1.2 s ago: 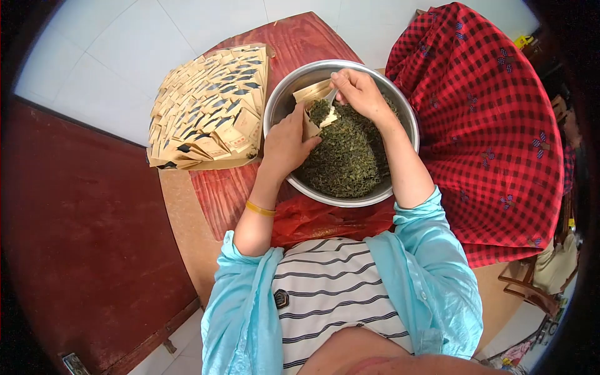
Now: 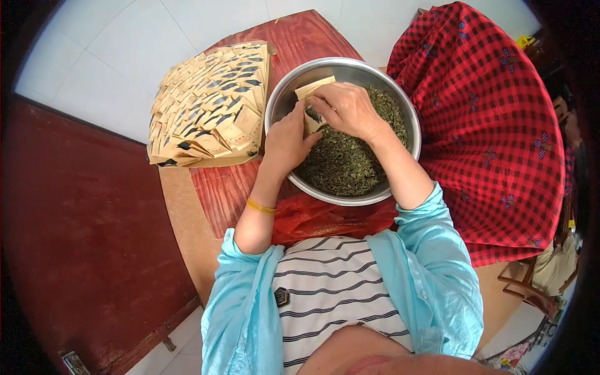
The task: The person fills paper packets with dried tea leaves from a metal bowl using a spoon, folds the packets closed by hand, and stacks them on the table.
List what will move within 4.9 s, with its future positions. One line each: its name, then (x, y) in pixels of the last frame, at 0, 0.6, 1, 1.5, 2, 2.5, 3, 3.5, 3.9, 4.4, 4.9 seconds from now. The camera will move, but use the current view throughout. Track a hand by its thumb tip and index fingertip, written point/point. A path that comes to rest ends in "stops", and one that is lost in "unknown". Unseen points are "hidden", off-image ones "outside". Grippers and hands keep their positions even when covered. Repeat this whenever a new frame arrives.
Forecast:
clear plastic spoon: (315, 112) (313, 113) (314, 112) (315, 111) (324, 100) (332, 91) (326, 132) (329, 96) (317, 108) (324, 98) (329, 103)

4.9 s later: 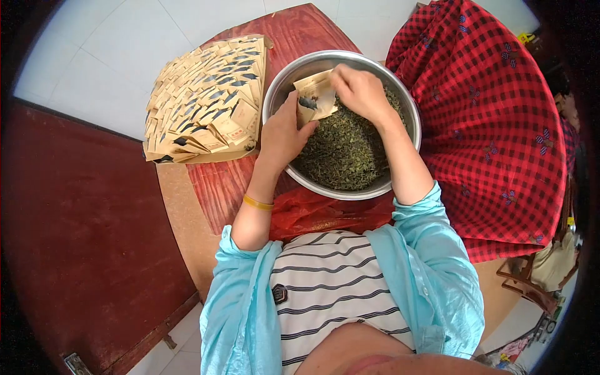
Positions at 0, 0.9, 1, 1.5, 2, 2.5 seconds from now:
clear plastic spoon: (327, 97) (325, 129) stops
left hand: (315, 124)/(293, 92) (317, 122)/(301, 90) (316, 125)/(314, 102) (319, 122)/(320, 111) (324, 129)/(325, 114) (313, 107)/(321, 111)
right hand: (329, 78)/(333, 78) (318, 106)/(315, 98) (318, 105)/(315, 97) (321, 117)/(318, 104) (307, 122)/(314, 123) (310, 100)/(321, 104)

